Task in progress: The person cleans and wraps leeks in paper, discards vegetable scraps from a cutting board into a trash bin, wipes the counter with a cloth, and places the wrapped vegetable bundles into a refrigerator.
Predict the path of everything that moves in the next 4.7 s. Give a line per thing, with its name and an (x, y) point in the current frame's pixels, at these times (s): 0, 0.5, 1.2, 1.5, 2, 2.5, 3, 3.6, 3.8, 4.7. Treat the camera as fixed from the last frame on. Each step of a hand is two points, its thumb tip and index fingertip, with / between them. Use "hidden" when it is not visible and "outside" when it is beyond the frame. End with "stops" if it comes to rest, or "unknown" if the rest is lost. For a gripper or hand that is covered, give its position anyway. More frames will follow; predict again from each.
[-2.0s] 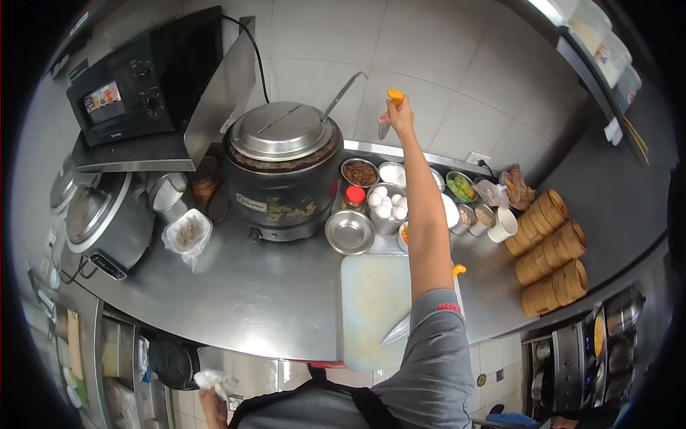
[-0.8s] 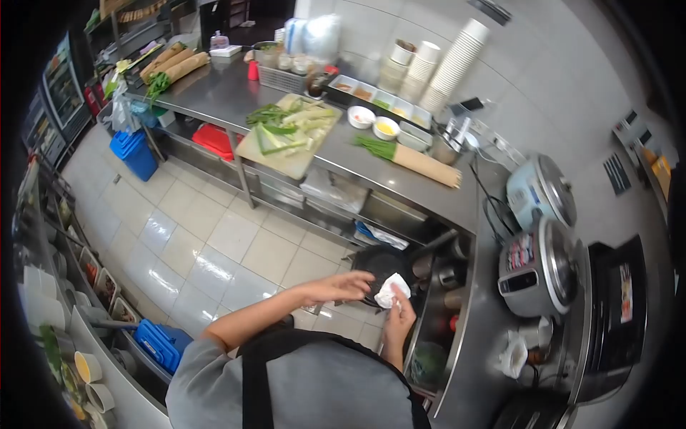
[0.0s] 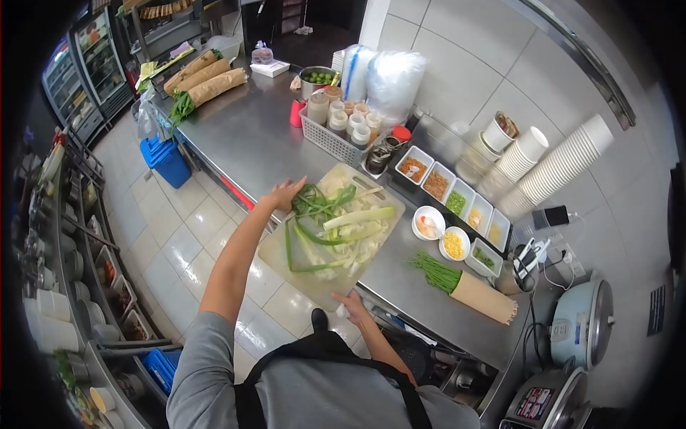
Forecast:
white paper towel: (343, 310) (334, 325) (211, 307) (155, 248) (100, 185) (89, 149) (126, 112) (108, 91) (127, 93) (110, 86)
worn pale cutting board: (332, 233) (320, 245) (166, 240) (122, 202) (83, 168) (80, 139) (101, 108) (111, 92) (108, 89) (113, 86)
pile of leek scraps: (334, 225) (327, 237) (169, 228) (121, 196) (81, 162) (78, 134) (102, 103) (121, 84) (158, 115) (158, 115)
left hand: (288, 210)/(306, 179) (286, 222)/(291, 198) (142, 224)/(140, 217) (106, 201)/(105, 199) (61, 203)/(60, 210) (67, 164)/(72, 158) (89, 115)/(96, 112) (106, 89)/(111, 91) stops
right hand: (332, 294)/(332, 284) (324, 313)/(325, 297) (198, 297)/(200, 282) (146, 243)/(146, 233) (94, 184)/(95, 181) (85, 148)/(86, 145) (125, 112)/(129, 106) (109, 92)/(108, 90) (127, 94)/(127, 92) (110, 90)/(109, 88)

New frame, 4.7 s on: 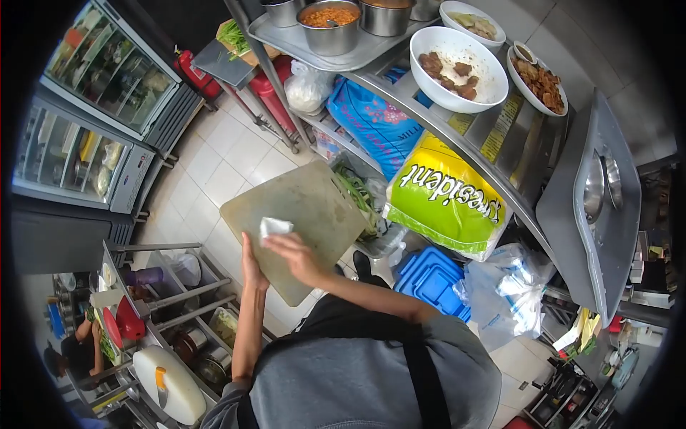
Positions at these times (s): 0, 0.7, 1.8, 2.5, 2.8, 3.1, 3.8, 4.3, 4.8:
white paper towel: (274, 228) (298, 238) (361, 219) hidden hidden hidden hidden hidden hidden
worn pale cutting board: (294, 227) (291, 213) (262, 286) (453, 428) outside outside outside (555, 396) hidden
left hand: (242, 235)/(263, 228) (237, 223)/(256, 214) (246, 286)/(242, 292) (437, 422)/(440, 412) (503, 417)/(499, 419) (501, 385)/(501, 378) (568, 405)/(575, 407) (594, 370)/(602, 366) (593, 372)/(601, 365)
right hand: (290, 247)/(274, 238) (313, 259)/(294, 248) (355, 219)/(371, 207) (413, 412)/(407, 392) outside outside outside (551, 401)/(551, 401) (561, 370)/(560, 366)

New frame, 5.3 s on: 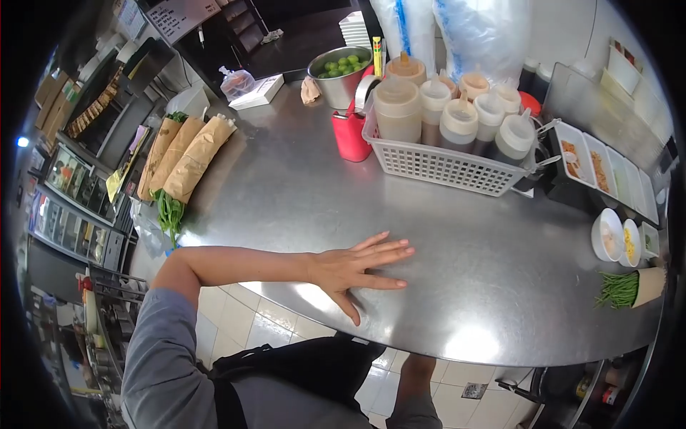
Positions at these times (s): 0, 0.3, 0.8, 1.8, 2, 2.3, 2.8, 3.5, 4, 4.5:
peach cleaning cloth: (311, 90) (311, 90) (311, 90) (248, 370) (327, 327) (354, 264) (208, 171) (262, 151) (262, 151) (271, 159)
paper-wrapped leek bundle with rubber band: (196, 161) (196, 161) (196, 161) (196, 161) (196, 161) (196, 161) (196, 161) (202, 162) (143, 159) (107, 263)
left hand: (353, 327)/(404, 289) (302, 168)/(292, 149) (286, 115)/(291, 113) (206, 353)/(215, 348) (196, 299)/(181, 251) (167, 281)/(167, 254) (146, 243)/(147, 226) (202, 151)/(204, 150) (145, 163)/(159, 160) (97, 265)/(104, 258)
right hand: (438, 316)/(435, 312) (399, 377)/(398, 375) outside/(384, 423) (229, 378)/(234, 381) (301, 302)/(347, 287) (302, 234)/(326, 209) (200, 185)/(199, 168) (208, 164)/(224, 160) (137, 163)/(151, 140) (274, 148)/(277, 122)

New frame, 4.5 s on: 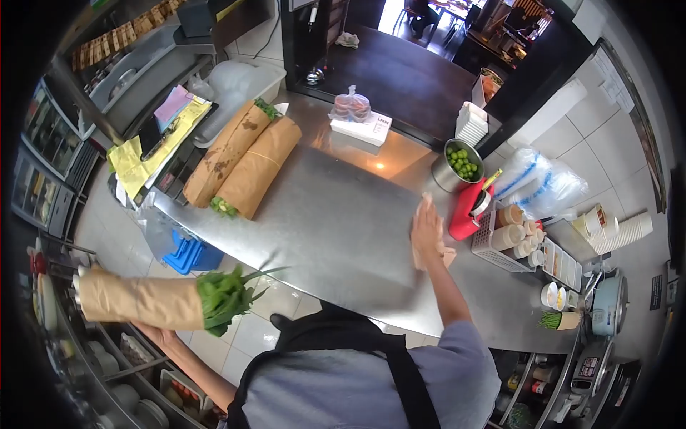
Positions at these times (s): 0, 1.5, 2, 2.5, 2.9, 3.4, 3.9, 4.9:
peach cleaning cloth: (431, 238) (375, 232) stops
paper-wrapped leek bundle with rubber band: (145, 301) (224, 151) (235, 158) (257, 170) (258, 172) (270, 189) (277, 227) (128, 326)
plain paper-wrapped vegetable bundle: (258, 168) (261, 163) (275, 165) (266, 199) (265, 203) (276, 225) hidden hidden
stained paper-wrapped vegetable bundle: (226, 153) (226, 153) (226, 153) (226, 153) (244, 151) (240, 174) (242, 207) (107, 326)
slim paper-wrapped vegetable bundle: hidden hidden hidden hidden (220, 148) (225, 165) (218, 192) (95, 323)
left hand: (130, 309)/(134, 293) (224, 148)/(224, 145) (236, 149)/(235, 138) (251, 140)/(239, 141) (234, 150)/(213, 155) (231, 159)/(226, 164) (217, 188)/(228, 191) (89, 320)/(102, 316)
right hand: (412, 216)/(424, 198) (264, 145)/(262, 154) (265, 162)/(281, 168) (267, 160)/(297, 166) (269, 165)/(291, 167) (285, 186)/(294, 183) (298, 223)/(287, 219) (130, 318)/(132, 314)

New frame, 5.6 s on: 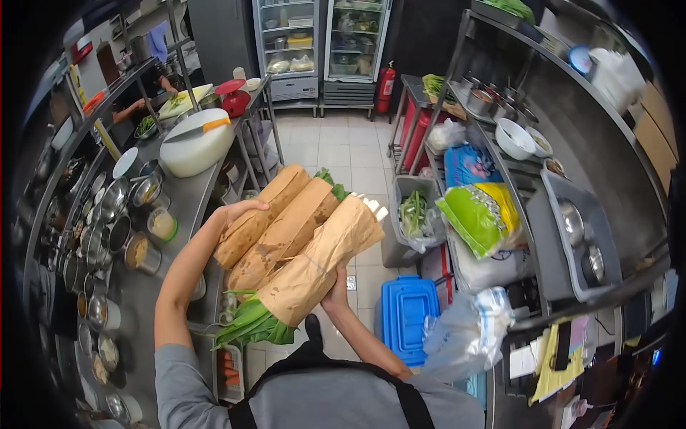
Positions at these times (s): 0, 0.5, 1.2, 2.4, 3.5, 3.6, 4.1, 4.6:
paper-wrapped leek bundle with rubber band: (319, 263) (340, 151) (361, 88) (415, 67) (449, 98) (447, 99) (443, 97) (440, 95)
stained paper-wrapped vegetable bundle: (284, 234) (321, 136) (351, 80) (417, 63) (456, 108) (454, 110) (447, 112) (447, 114)
slim paper-wrapped vegetable bundle: (260, 214) (307, 124) (344, 73) (419, 60) (464, 105) (462, 106) (453, 107) (453, 107)
left hand: (265, 208)/(273, 219) (315, 110)/(317, 123) (349, 63)/(350, 72) (421, 53)/(421, 60) (465, 101)/(460, 107) (462, 103)/(458, 110) (452, 104)/(463, 111) (441, 91)/(444, 101)
right hand: (342, 263)/(326, 254) (356, 152)/(346, 150) (370, 87)/(366, 92) (418, 68)/(418, 72) (449, 93)/(448, 101) (447, 93)/(446, 102) (445, 93)/(441, 100) (443, 91)/(439, 98)

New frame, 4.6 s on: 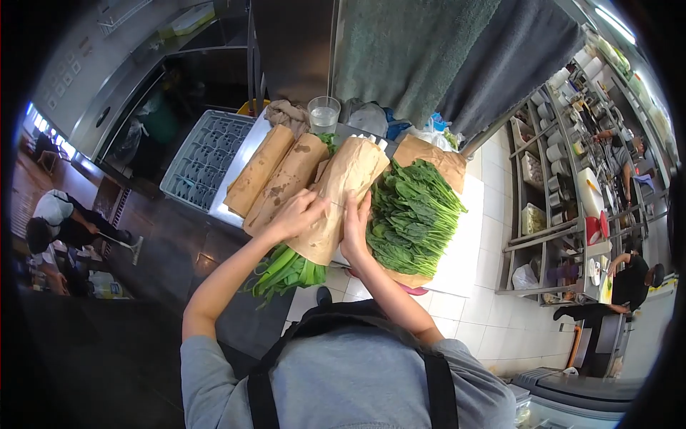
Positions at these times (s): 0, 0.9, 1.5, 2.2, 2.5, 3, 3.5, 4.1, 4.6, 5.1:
paper-wrapped leek bundle with rubber band: (336, 202) outside (570, 390) (591, 308) (595, 284) (577, 274) (529, 335) (487, 381) (485, 380) (464, 406)
glass refrigerator door: outside outside outside outside (444, 426) (528, 374) (548, 372) (536, 388) stops
left hand: (329, 211)/(314, 186) outside (568, 376)/(570, 384) (594, 301)/(598, 295) (593, 279)/(596, 275) (568, 271)/(571, 275) (534, 323)/(532, 335) (495, 376)/(487, 380) (496, 375)/(487, 379) (470, 406)/(464, 410)
right hand: (352, 193)/(364, 189) (337, 227)/(342, 205) outside outside (526, 399)/(520, 405) (576, 334)/(580, 339) (582, 341)/(585, 341) (456, 415)/(449, 418) (447, 423)/(440, 424) (442, 421)/outside

